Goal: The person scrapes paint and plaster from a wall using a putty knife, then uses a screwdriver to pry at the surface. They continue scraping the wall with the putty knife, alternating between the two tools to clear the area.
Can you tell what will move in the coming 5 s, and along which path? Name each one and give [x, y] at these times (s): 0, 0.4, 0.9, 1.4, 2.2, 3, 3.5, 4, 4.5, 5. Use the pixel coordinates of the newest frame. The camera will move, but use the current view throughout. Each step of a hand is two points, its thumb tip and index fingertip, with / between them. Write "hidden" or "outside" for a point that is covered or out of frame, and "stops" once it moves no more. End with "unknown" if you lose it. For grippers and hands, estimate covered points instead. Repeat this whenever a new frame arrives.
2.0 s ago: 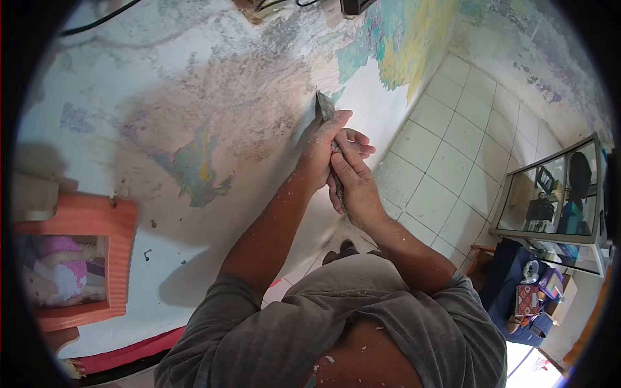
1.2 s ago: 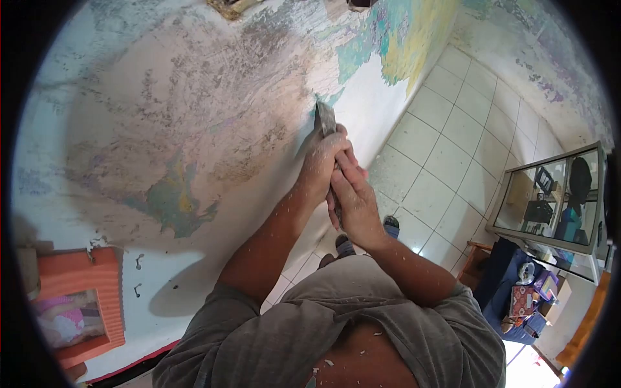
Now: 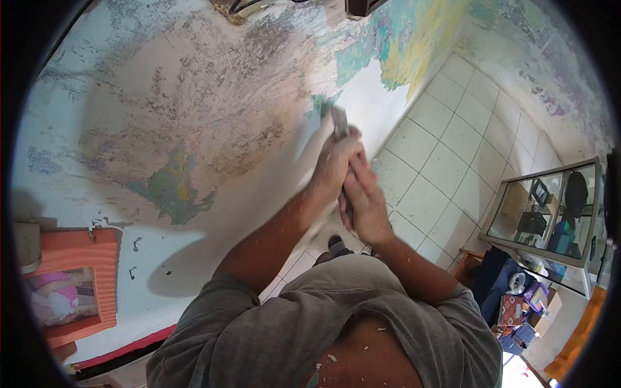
metal putty knife: [341, 128] [317, 167] [317, 138] [329, 134] [287, 192] [282, 199] [290, 187] [294, 190] [324, 154] [290, 190]
left hand: [357, 141]/[360, 138] [330, 169]/[339, 177] [329, 154]/[328, 166] [337, 134]/[347, 143] [277, 178]/[300, 205] [278, 173]/[300, 200] [282, 165]/[311, 190] [288, 165]/[310, 189] [320, 129]/[348, 156] [277, 171]/[307, 194]
right hand: [350, 180]/[344, 157] [330, 211]/[327, 183] [324, 188]/[321, 165] [335, 183]/[329, 156] [294, 212]/[281, 194] [284, 217]/[278, 217] [295, 198]/[285, 205] [300, 201]/[289, 184] [330, 161]/[315, 155] [295, 205]/[292, 178]

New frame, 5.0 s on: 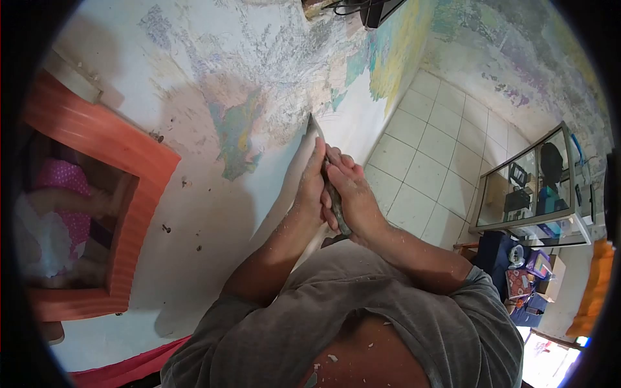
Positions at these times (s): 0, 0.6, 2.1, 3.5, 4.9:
metal putty knife: [325, 157] [321, 157] [350, 114] [356, 115] [345, 110]
left hand: [315, 139]/[338, 160] [312, 135]/[331, 159] [344, 94]/[360, 113] [319, 157]/[350, 156] [288, 193]/[281, 187]
right hand: [333, 165]/[322, 151] [328, 167]/[317, 150] [360, 123]/[344, 124] [348, 211]/[363, 171] [302, 160]/[301, 158]

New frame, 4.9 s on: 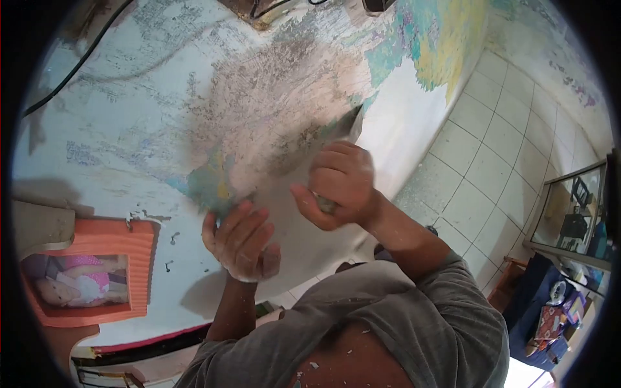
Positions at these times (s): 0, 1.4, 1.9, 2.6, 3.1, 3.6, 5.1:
metal putty knife: [354, 134] [371, 132] [342, 156] [355, 155] [355, 145] [387, 113] [389, 117]
left hand: [274, 241]/[269, 232] [282, 148]/[275, 115] unknown
right hand: [292, 205]/[293, 199] [328, 206]/[333, 203] [313, 257]/[329, 249] [321, 235]/[344, 232] [317, 237]/[348, 226] [341, 168]/[357, 171] [357, 192]/[378, 188]

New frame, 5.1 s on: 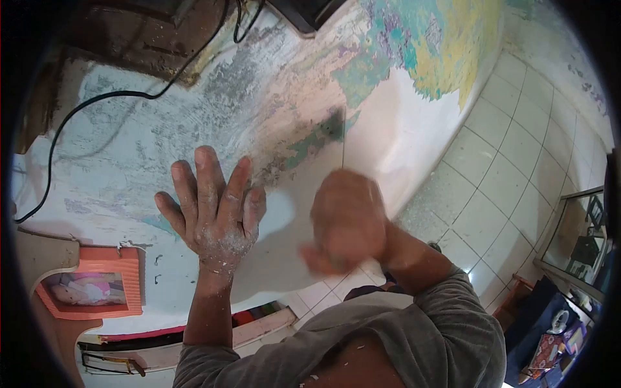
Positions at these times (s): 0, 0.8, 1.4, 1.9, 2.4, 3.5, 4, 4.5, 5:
metal putty knife: [344, 155] [359, 142] [343, 170] [359, 137] [366, 129] [295, 262] [338, 189] [334, 181] [325, 164]
right hand: [300, 240]/[323, 237] [312, 221]/[334, 216] [305, 260]/[334, 248] [307, 205]/[324, 206] [316, 205]/[343, 204] [291, 360]/[298, 341] [360, 234]/[357, 227] [359, 209]/[361, 217] [350, 195]/[356, 212]

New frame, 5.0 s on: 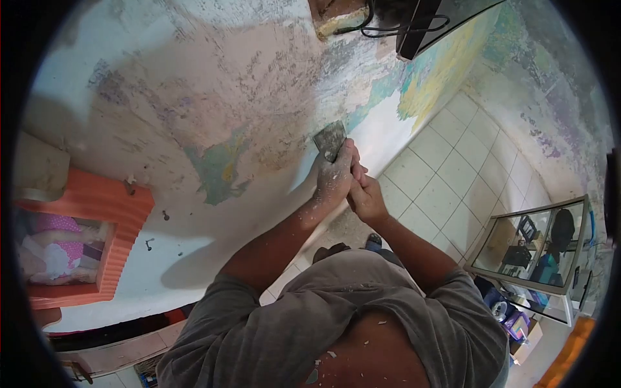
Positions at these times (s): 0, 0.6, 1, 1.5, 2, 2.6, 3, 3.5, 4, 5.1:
metal putty knife: [335, 148] [333, 154] [331, 136] [334, 135] [354, 153] [352, 130] [353, 135] [358, 138] [357, 119] [363, 121]
left hand: [351, 144]/[357, 164] [350, 145]/[356, 170] [350, 130]/[356, 155] [353, 132]/[359, 156] [369, 143]/[372, 165] [372, 128]/[378, 148] [372, 129]/[379, 149] [376, 126]/[381, 148] [375, 115]/[381, 135] [382, 117]/[388, 140]
right hand: [349, 178]/[348, 194] [349, 183]/[348, 194] [348, 168]/[346, 180] [350, 172]/[351, 185] [368, 176]/[363, 194] [369, 169]/[367, 178] [373, 164]/[373, 176] [376, 162]/[373, 174] [376, 150]/[377, 171] [381, 154]/[379, 163]

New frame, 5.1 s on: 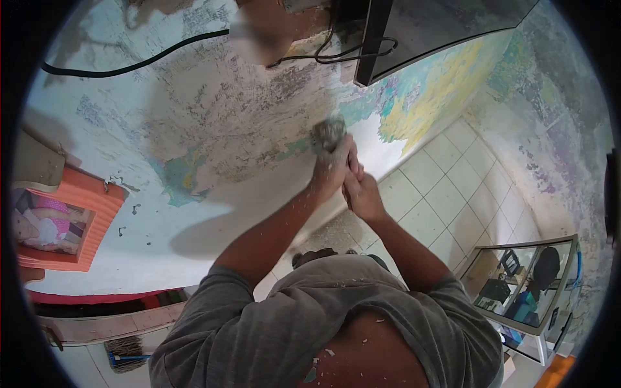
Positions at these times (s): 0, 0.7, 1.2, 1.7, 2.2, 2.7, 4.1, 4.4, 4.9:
metal putty knife: [331, 142] [331, 150] [335, 148] [339, 160] [338, 126] [338, 138] [331, 147] [332, 150] [333, 128]
left hand: [349, 140]/[352, 163] [351, 152]/[353, 170] [352, 146]/[356, 165] [355, 152]/[358, 173] [354, 132]/[357, 154] [357, 133]/[360, 157] [349, 149]/[352, 169] [350, 154]/[352, 172] [349, 133]/[352, 154]
right hand: [346, 176]/[345, 185] [348, 184]/[345, 187] [349, 178]/[351, 195] [351, 183]/[351, 197] [348, 167]/[348, 182] [351, 169]/[349, 182] [344, 177]/[346, 196] [345, 183]/[346, 201] [343, 165]/[342, 183]

